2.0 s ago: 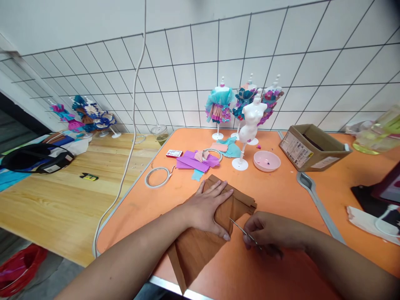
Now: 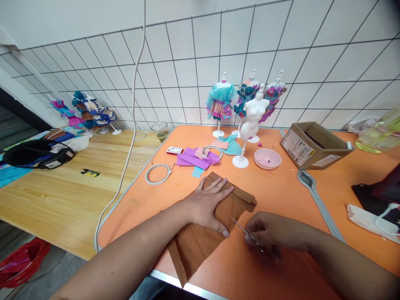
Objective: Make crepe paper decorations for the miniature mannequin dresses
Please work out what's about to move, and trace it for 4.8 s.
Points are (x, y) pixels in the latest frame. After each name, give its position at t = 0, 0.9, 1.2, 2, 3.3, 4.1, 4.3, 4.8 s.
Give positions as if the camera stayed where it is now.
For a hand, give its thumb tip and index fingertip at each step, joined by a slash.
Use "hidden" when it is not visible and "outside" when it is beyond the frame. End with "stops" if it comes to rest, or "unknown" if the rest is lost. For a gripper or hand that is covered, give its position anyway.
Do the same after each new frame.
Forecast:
brown crepe paper sheet: (205, 225) (204, 222) (203, 221) (202, 221) (201, 217) (200, 217) (201, 217) (203, 220)
small metal scissors: (250, 236) (264, 220) (264, 220) (264, 220) (265, 200) (254, 205) (253, 216) (248, 232)
right hand: (247, 244)/(256, 252) (279, 230)/(270, 226) unknown

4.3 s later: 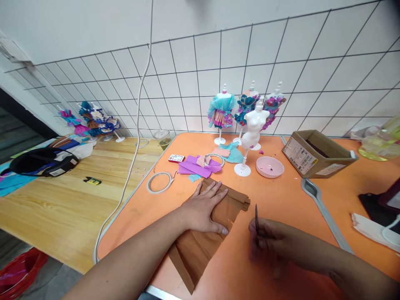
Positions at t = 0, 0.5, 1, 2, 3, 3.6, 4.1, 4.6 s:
brown crepe paper sheet: (204, 229) (206, 232) hidden hidden (209, 240) hidden hidden (209, 240)
small metal scissors: (258, 228) (253, 245) (251, 247) (253, 249) (254, 251) (253, 252) (250, 247) (249, 250)
left hand: (227, 236)/(228, 190) (229, 244)/(233, 193) unknown
right hand: (262, 253)/(254, 243) (254, 253)/(260, 258) (247, 252)/(253, 254) (247, 256)/(255, 257) (250, 261)/(253, 257) (248, 260)/(251, 257) (245, 255)/(250, 256) (244, 254)/(248, 255)

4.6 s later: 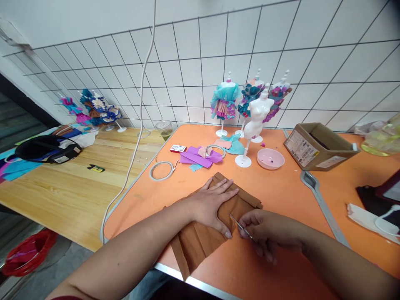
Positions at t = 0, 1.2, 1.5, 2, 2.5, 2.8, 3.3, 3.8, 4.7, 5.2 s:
brown crepe paper sheet: (208, 223) hidden hidden hidden (210, 226) (210, 226) (211, 227) (212, 229) (213, 232) (213, 233)
right hand: (242, 236)/(245, 238) (243, 241)/(245, 241) (242, 240)/(243, 241) (241, 239)/(242, 241) stops

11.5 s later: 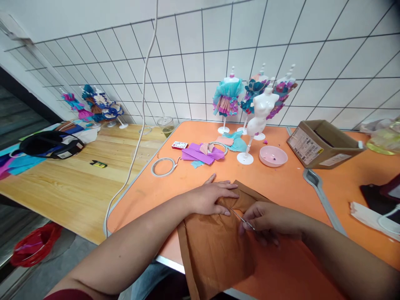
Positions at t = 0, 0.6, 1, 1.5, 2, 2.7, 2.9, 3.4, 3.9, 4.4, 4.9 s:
brown crepe paper sheet: (222, 235) (221, 233) (221, 233) (221, 233) (222, 234) (222, 234) (222, 234) (221, 233) (222, 234) (223, 227) (223, 216)
small metal scissors: (249, 224) (251, 226) (251, 226) (251, 226) (248, 225) (250, 224) (249, 224) (246, 224) (246, 224) (246, 215) (242, 209)
right hand: (242, 227)/(242, 238) (244, 230)/(251, 242) (242, 228)/(247, 240) (245, 233)/(248, 241) (241, 227)/(242, 239) (244, 228)/(246, 238) (241, 226)/(243, 239) (240, 227)/(242, 238) (239, 226)/(243, 237) (239, 219)/(239, 228) (236, 211)/(233, 217)

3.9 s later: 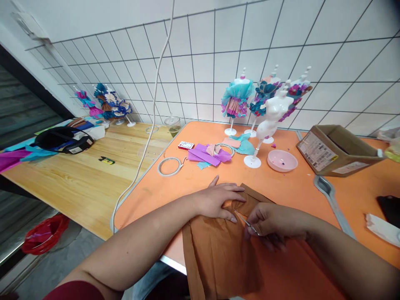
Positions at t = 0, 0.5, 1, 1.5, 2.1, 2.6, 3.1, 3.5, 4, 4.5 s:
brown crepe paper sheet: (227, 238) (229, 230) (229, 220) (232, 225) (235, 226) (235, 222) (232, 220) (235, 223) (234, 225) (232, 227)
small metal scissors: (253, 229) (253, 220) (249, 213) (251, 212) (255, 211) (255, 208) (255, 210) (257, 214) (255, 217) (253, 216)
left hand: (238, 225)/(248, 204) (233, 199)/(231, 183) (233, 194)/(229, 194) (236, 198)/(235, 189) (238, 199)/(237, 187) (239, 195)/(236, 183) (243, 196)/(239, 192) (244, 202)/(240, 198) (245, 208)/(241, 206) (243, 210)/(238, 208)
right hand: (246, 231)/(249, 243) (246, 224)/(245, 233) (244, 215)/(239, 221) (249, 216)/(246, 220) (252, 216)/(257, 221) (253, 213)/(248, 213) (256, 221)/(246, 218) (259, 225)/(245, 219) (257, 226)/(246, 223) (256, 225)/(243, 221)

